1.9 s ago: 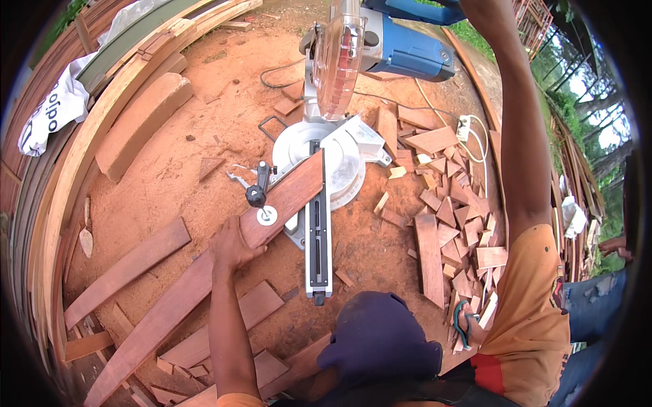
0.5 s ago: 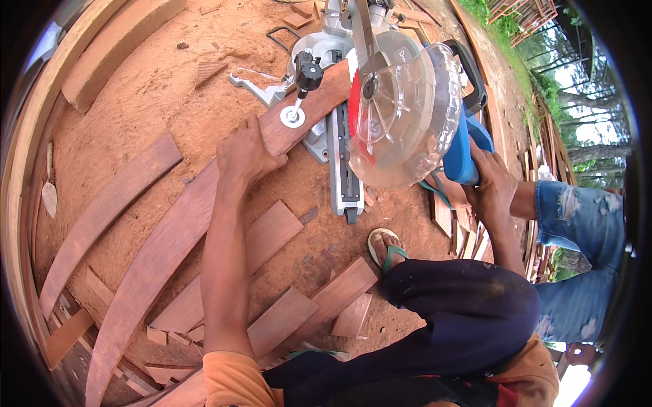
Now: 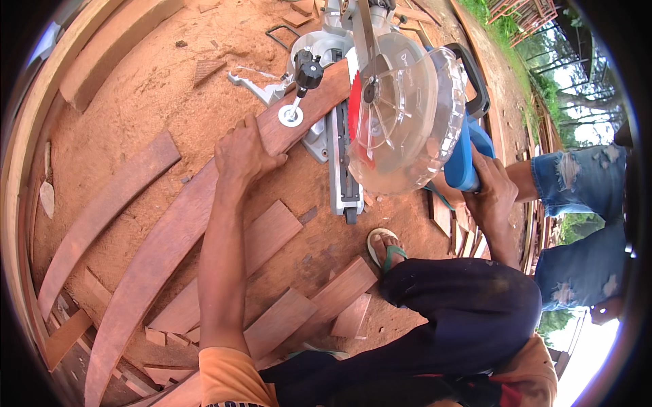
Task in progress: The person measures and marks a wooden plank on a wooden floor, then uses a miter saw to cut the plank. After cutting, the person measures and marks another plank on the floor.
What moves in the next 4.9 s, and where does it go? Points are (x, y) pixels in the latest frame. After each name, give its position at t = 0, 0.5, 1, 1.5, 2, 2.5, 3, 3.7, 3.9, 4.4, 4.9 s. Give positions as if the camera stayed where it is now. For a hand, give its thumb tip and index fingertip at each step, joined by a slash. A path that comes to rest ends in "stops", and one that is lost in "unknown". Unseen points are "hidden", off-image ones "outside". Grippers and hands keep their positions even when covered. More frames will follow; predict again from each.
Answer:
long reddish-brown wooden plank: (179, 226) (180, 225) (183, 225) (185, 224) (183, 224) (181, 224) (178, 225) (193, 219) stops
miter saw with blue handle: (392, 110) (387, 117) (387, 115) (385, 108) (385, 107) (402, 96) (425, 41) stops
left hand: (280, 158)/(251, 132) (279, 159)/(250, 135) (280, 159)/(251, 134) (279, 160)/(249, 130) (280, 159)/(250, 129) (280, 161)/(249, 134) (277, 161)/(248, 132) (280, 167)/(251, 143) (279, 173)/(248, 143) (178, 286)/(132, 257) (177, 292)/(135, 263)
right hand: (457, 179)/(468, 140) (459, 187)/(457, 151) (459, 183)/(459, 149) (455, 182)/(459, 147) (460, 181)/(461, 145) (489, 167)/(521, 122) (412, 173)/(408, 169) (346, 106)/(348, 108) stops

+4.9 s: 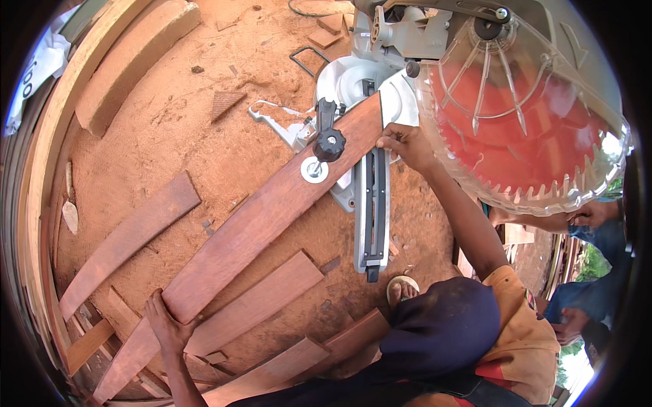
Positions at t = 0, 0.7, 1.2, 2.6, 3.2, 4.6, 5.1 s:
long reddish-brown wooden plank: (216, 263) (196, 274) (216, 281) (207, 258) (200, 256) (196, 265) (202, 266)
screw clamp with black knob: (327, 144) (327, 144) (327, 144) (323, 140) (331, 125) (325, 129) (328, 135)
left hand: (198, 318)/(158, 290) (303, 220)/(255, 170) (299, 238)/(268, 197) (305, 207)/(270, 173) (301, 204)/(267, 169) (299, 206)/(264, 172) (305, 206)/(271, 175)
right hand: (377, 142)/(382, 145) (373, 132)/(378, 135) (399, 152)/(399, 151) (355, 122)/(326, 110) (340, 110)/(337, 100) (338, 130)/(350, 114) (340, 138)/(340, 111)

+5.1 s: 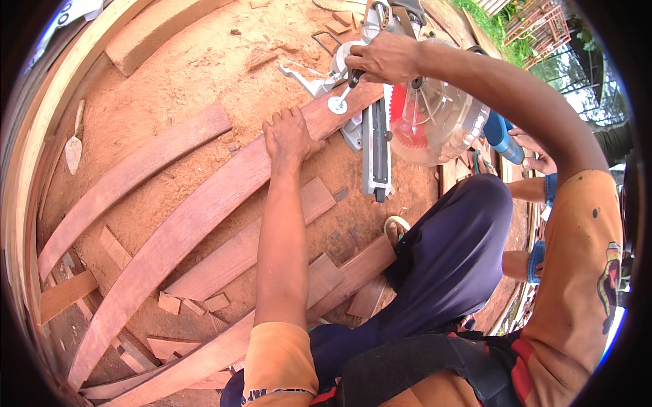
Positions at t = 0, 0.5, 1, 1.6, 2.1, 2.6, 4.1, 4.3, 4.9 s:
long reddish-brown wooden plank: (216, 199) (221, 205) (226, 203) (221, 196) (208, 202) (200, 205) (199, 210) stops
miter saw with blue handle: (428, 110) (428, 110) (428, 110) (428, 110) (428, 110) (429, 46) (414, 110) stops
left hand: (320, 144)/(293, 117) (324, 148)/(301, 123) (324, 146)/(300, 119) (319, 139)/(288, 110) (209, 180)/(224, 167) (255, 125)/(248, 127) (263, 130)/(255, 136) stops
right hand: (362, 79)/(362, 63) (354, 71)/(382, 78) (375, 81)/(380, 61) (330, 102)/(356, 89) (254, 236)/(244, 147) (559, 24)/(558, 11) (453, 175)/(468, 149) (452, 172)/(463, 153) (454, 170)/(462, 152)

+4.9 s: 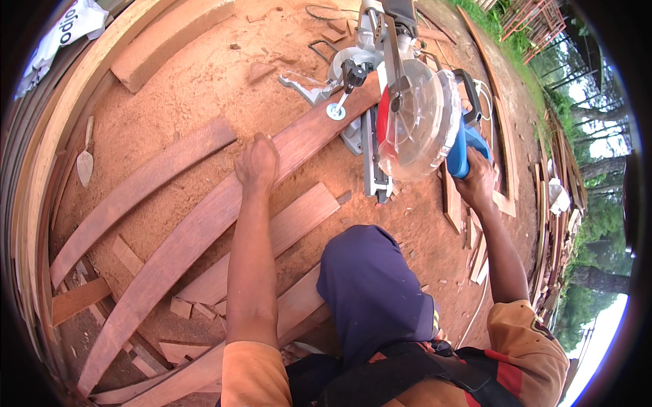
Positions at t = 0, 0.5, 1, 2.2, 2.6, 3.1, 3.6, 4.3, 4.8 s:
miter saw with blue handle: (410, 110) (410, 105) (409, 99) (402, 75) (404, 55) (413, 36) stops
screw clamp with black knob: (352, 78) (352, 78) (352, 78) (352, 78) (352, 78) (352, 78) (345, 83) (343, 82) (335, 84)
left hand: (266, 138)/(260, 146) (267, 139)/(261, 148) (266, 138)/(260, 146) (267, 137)/(262, 148) (265, 138)/(261, 146) (265, 138)/(257, 147) (258, 134)/(250, 138) (268, 136)/(254, 138) (261, 138)/(247, 141)
right hand: (453, 167)/(459, 148) (453, 162)/(457, 140) (452, 150)/(455, 131) (444, 109)/(447, 95) (457, 79)/(460, 61) (495, 135)/(497, 127) (331, 66)/(345, 64) (338, 81)/(350, 74) (325, 78)/(350, 82)

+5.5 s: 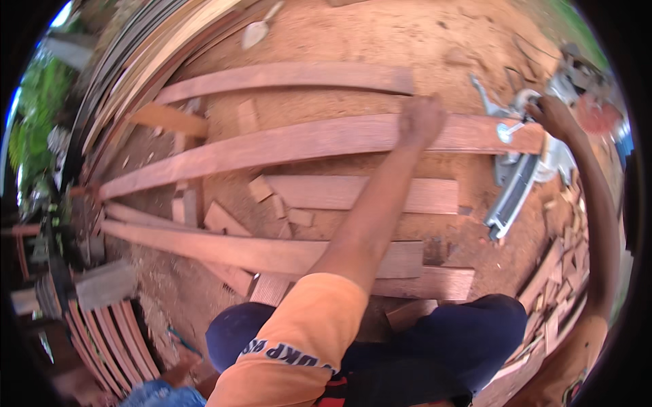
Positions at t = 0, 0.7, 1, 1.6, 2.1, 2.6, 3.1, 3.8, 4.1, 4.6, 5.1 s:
long reddish-brown wooden plank: (331, 135) (326, 134) (355, 133) (362, 148) (271, 157) (226, 186) (171, 218) (25, 282) hidden (87, 401) hidden
screw clamp with black knob: (528, 116) (524, 115) (512, 123) (527, 116) (527, 116) (527, 116) (527, 116) hidden hidden hidden hidden
left hand: (448, 116)/(433, 109) (432, 105)/(432, 102) (426, 105)/(420, 103) (429, 121)/(422, 119) (286, 161)/(291, 167) (243, 179)/(257, 187) (197, 230)/(215, 231) unknown
right hand: (531, 109)/(539, 113) (533, 122)/(526, 100) (519, 108)/(513, 99) (540, 155)/(539, 165) (475, 195)/(487, 156) (472, 208)/(460, 165) (530, 291)/(526, 235) (549, 257)/(505, 123) (466, 330)/(383, 177) outside/(182, 362) (134, 397)/(115, 372)

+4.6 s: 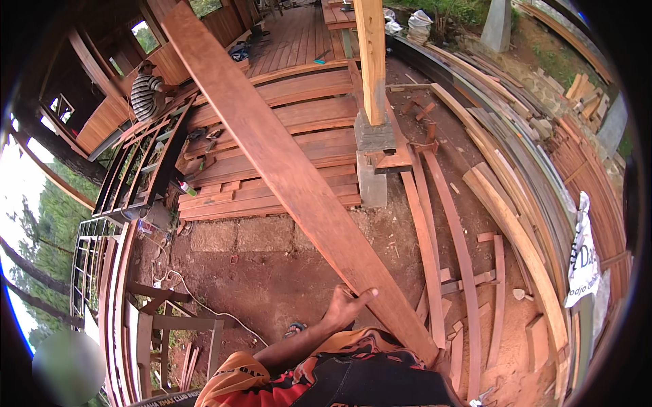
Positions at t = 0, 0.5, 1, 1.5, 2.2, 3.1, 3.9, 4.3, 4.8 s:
long reddish-brown wooden plank: (290, 178) (204, 168) (173, 135) (221, 84) (242, 87) (288, 86) (270, 90) (295, 86) (298, 84)
left hand: (375, 293)/(375, 287) (230, 164)/(232, 168) (158, 114)/(158, 123) (175, 84)/(179, 87) (246, 82)/(250, 83) (252, 96)/(255, 97) (260, 89)/(262, 92) (251, 96)/(250, 97) (249, 98)/(245, 95)
right hand: (420, 372)/(439, 351) (346, 271)/(355, 243) (285, 184)/(284, 160) (286, 96)/(281, 79) (336, 72)/(333, 61) (320, 82)/(322, 72) (326, 62)/(326, 57) (323, 82)/(326, 70) (328, 80)/(326, 68)

